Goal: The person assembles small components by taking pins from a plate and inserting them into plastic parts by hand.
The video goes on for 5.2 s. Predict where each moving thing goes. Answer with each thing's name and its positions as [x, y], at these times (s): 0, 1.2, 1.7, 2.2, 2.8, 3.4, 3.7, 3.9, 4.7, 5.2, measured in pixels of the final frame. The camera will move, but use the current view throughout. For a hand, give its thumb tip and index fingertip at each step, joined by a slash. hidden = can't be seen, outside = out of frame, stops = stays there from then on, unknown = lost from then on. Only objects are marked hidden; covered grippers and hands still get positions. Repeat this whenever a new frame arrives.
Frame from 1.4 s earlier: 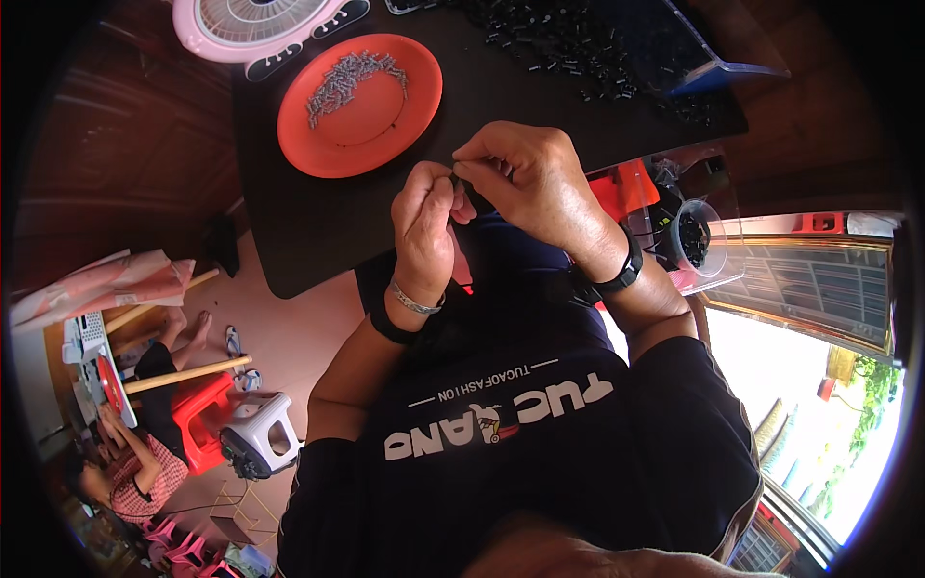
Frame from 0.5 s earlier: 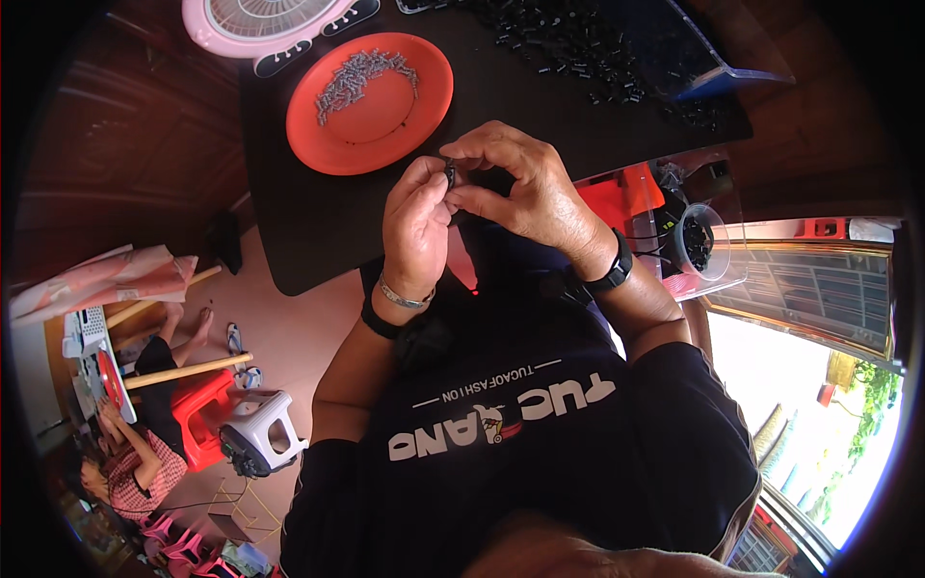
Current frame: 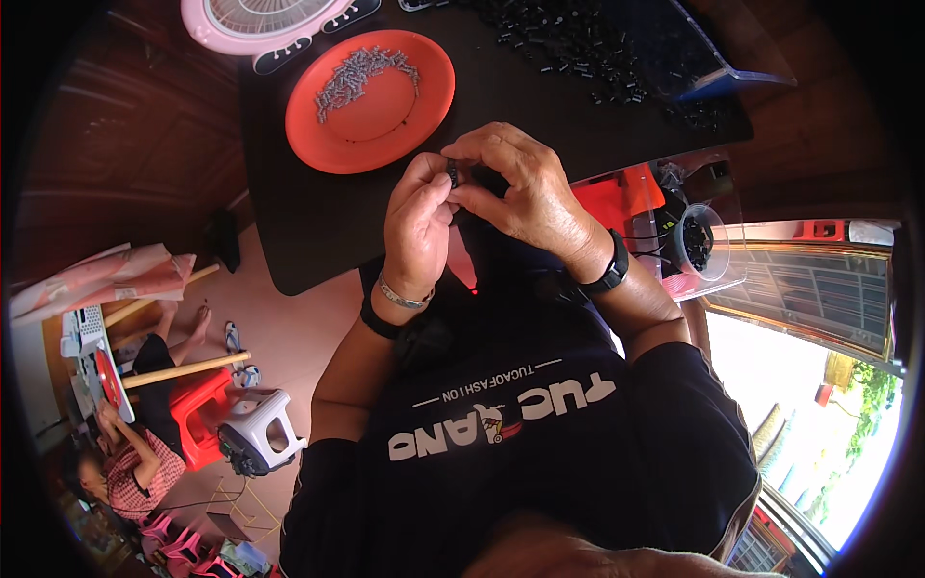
small black plastic part: hidden hidden hidden hidden hidden hidden hidden hidden [458, 101] [429, 145]
left hand: [439, 174]/[455, 173] [437, 176]/[460, 168] [441, 170]/[458, 172] [443, 181]/[461, 178] [432, 173]/[462, 174] [425, 175]/[448, 182] [432, 178]/[452, 188] [434, 178]/[454, 188] [434, 175]/[451, 184] [409, 172]/[431, 177]
right hand: [459, 191]/[455, 156] [458, 194]/[455, 160] [458, 192]/[455, 159] [464, 186]/[459, 156] [523, 121]/[530, 91] [560, 21]/[557, 16] [542, 38]/[543, 36] [542, 37]/[543, 34] [473, 103]/[444, 91] [440, 136]/[415, 133]

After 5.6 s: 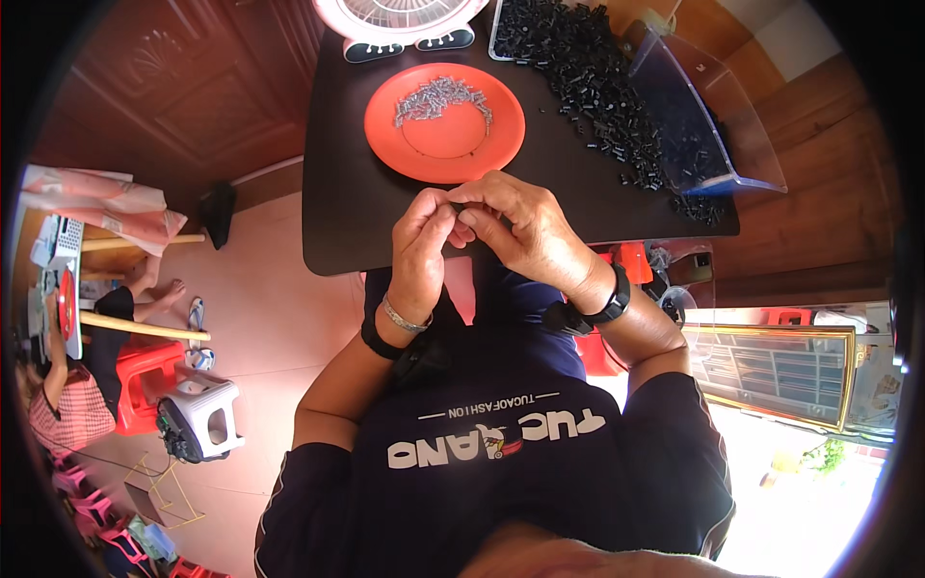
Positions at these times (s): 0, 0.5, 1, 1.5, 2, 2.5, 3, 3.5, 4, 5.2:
small black plastic part: [457, 208] [452, 211] [448, 215] [441, 211] [468, 224] [481, 217] [481, 207] [480, 211] [487, 213] [480, 214]
small gray pin: hidden hidden hidden [470, 144] [474, 213] hidden hidden hidden hidden hidden
tiny black plastic cap: hidden hidden hidden hidden hidden hidden hidden hidden [506, 192] [486, 207]
left hand: [448, 207]/[462, 210] [446, 211]/[463, 220] [434, 204]/[449, 224] [429, 200]/[446, 221] [455, 209]/[471, 236] [464, 200]/[488, 215] [470, 199]/[484, 217] [468, 200]/[482, 219] [479, 202]/[485, 225] [467, 197]/[479, 220]
right hand: [468, 215]/[460, 198] [459, 231]/[456, 218] [496, 128]/[498, 121] [477, 140]/[474, 145] [486, 205]/[482, 210] [494, 230]/[490, 203] [582, 156]/[579, 146] [593, 142]/[589, 134] [515, 181]/[508, 189] [488, 198]/[484, 201]

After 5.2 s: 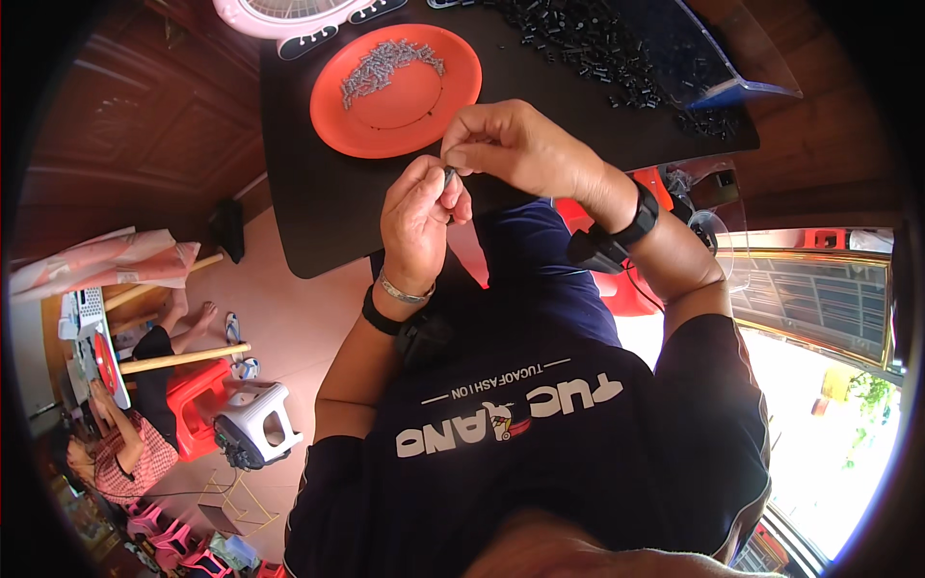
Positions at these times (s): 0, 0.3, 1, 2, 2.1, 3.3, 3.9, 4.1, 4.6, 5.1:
small black plastic part: hidden hidden hidden hidden hidden hidden hidden [555, 61] [484, 129] [418, 180]
left hand: [429, 164]/[450, 184] [427, 167]/[449, 187] [429, 166]/[450, 168] [423, 170]/[449, 158] [421, 170]/[448, 158] [434, 170]/[453, 178] [437, 172]/[455, 179] [439, 169]/[457, 178] [444, 165]/[464, 172] [409, 186]/[434, 171]
right hand: [450, 160]/[448, 164] [447, 162]/[445, 168] [457, 182]/[443, 142] [451, 188]/[439, 156] [451, 186]/[438, 155] [642, 33]/[639, 26] [579, 64]/[575, 57] [563, 64]/[551, 59] [495, 125]/[483, 111] [429, 194]/[413, 173]

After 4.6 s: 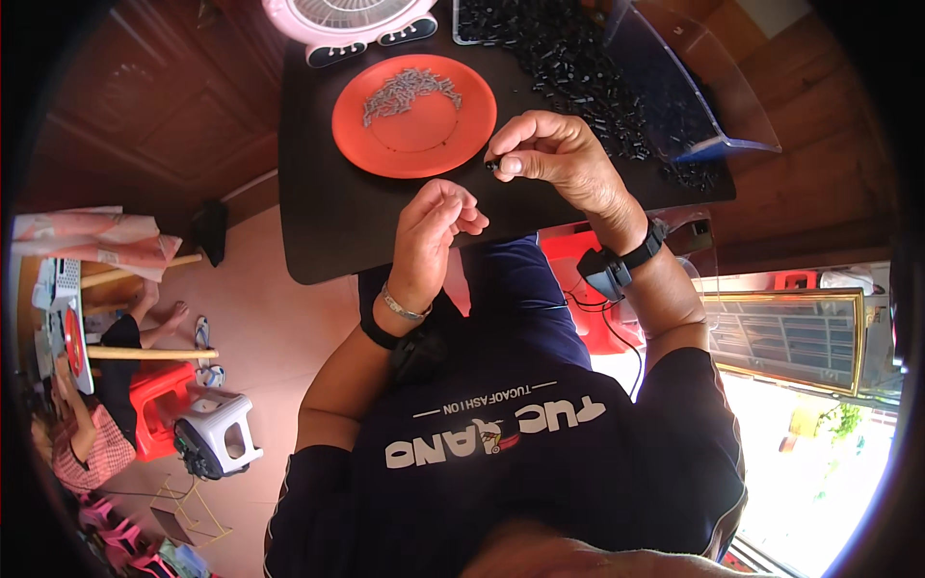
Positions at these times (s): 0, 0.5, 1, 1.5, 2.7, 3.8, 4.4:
small black plastic part: [493, 165] [426, 204] [379, 191] [384, 196] hidden [413, 81] [397, 76]
left hand: [450, 193]/[467, 202] [416, 209]/[441, 198] [364, 192]/[385, 198] [371, 196]/[390, 204] [423, 92]/[421, 99] [405, 72]/[414, 87] [387, 68]/[400, 77]
right hand: [504, 162]/[494, 148] [436, 218]/[424, 197] [416, 114]/[408, 103] [414, 111]/[414, 102] [423, 84]/[427, 98] [424, 90]/[425, 82] [422, 87]/[420, 78]

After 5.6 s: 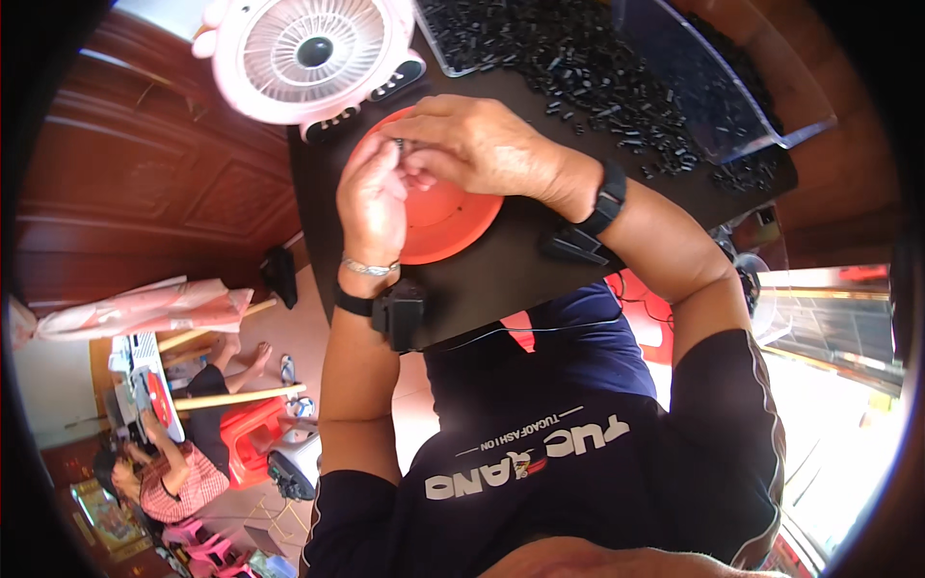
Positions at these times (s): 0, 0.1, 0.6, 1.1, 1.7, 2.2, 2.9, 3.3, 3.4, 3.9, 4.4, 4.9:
small black plastic part: [399, 147] [401, 143] [390, 135] [404, 135] [429, 141] [434, 142] [439, 146] [431, 148] [432, 148] [424, 140] [428, 140] [432, 146]
left hand: [384, 140]/[408, 131] [384, 140]/[411, 126] [381, 135]/[402, 139] [392, 134]/[410, 142] [417, 139]/[437, 147] [421, 141]/[444, 151] [428, 145]/[445, 152] [420, 144]/[443, 149] [418, 146]/[442, 145] [410, 140]/[432, 134] [419, 145]/[437, 136] [421, 149]/[439, 140]
right hand: [420, 153]/[394, 133] [418, 151]/[396, 130] [534, 58]/[526, 49] [558, 107]/[552, 102] [509, 90]/[499, 87] [445, 120]/[433, 115] [444, 127]/[439, 131] [435, 128]/[435, 136] [434, 132]/[433, 137] [438, 156]/[432, 122] stops

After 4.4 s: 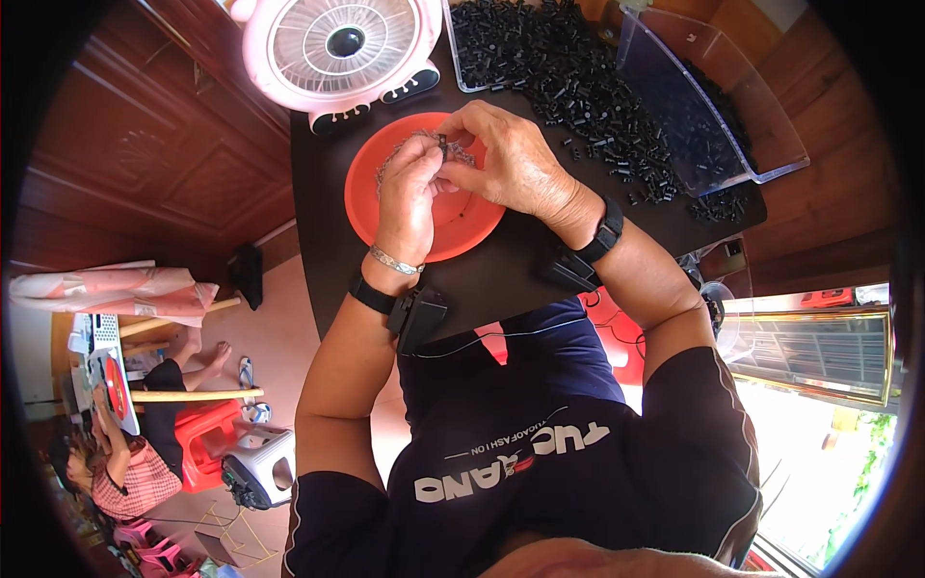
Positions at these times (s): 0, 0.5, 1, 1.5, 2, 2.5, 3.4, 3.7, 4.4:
small black plastic part: hidden hidden hidden hidden hidden [485, 103] [432, 141] [421, 136] [396, 129]
left hand: [434, 149]/[451, 143] [433, 154]/[450, 148] [417, 143]/[436, 146] [426, 140]/[438, 148] [428, 141]/[441, 149] [427, 140]/[440, 149] [428, 143]/[441, 154] [413, 139]/[428, 148] [389, 133]/[402, 139]
right hand: [455, 164]/[454, 133] [454, 165]/[450, 136] [525, 74]/[535, 50] [554, 86]/[549, 81] [548, 102]/[546, 99] [495, 108]/[488, 99] [466, 139]/[457, 129] [476, 168]/[478, 161] [469, 160]/[460, 153]

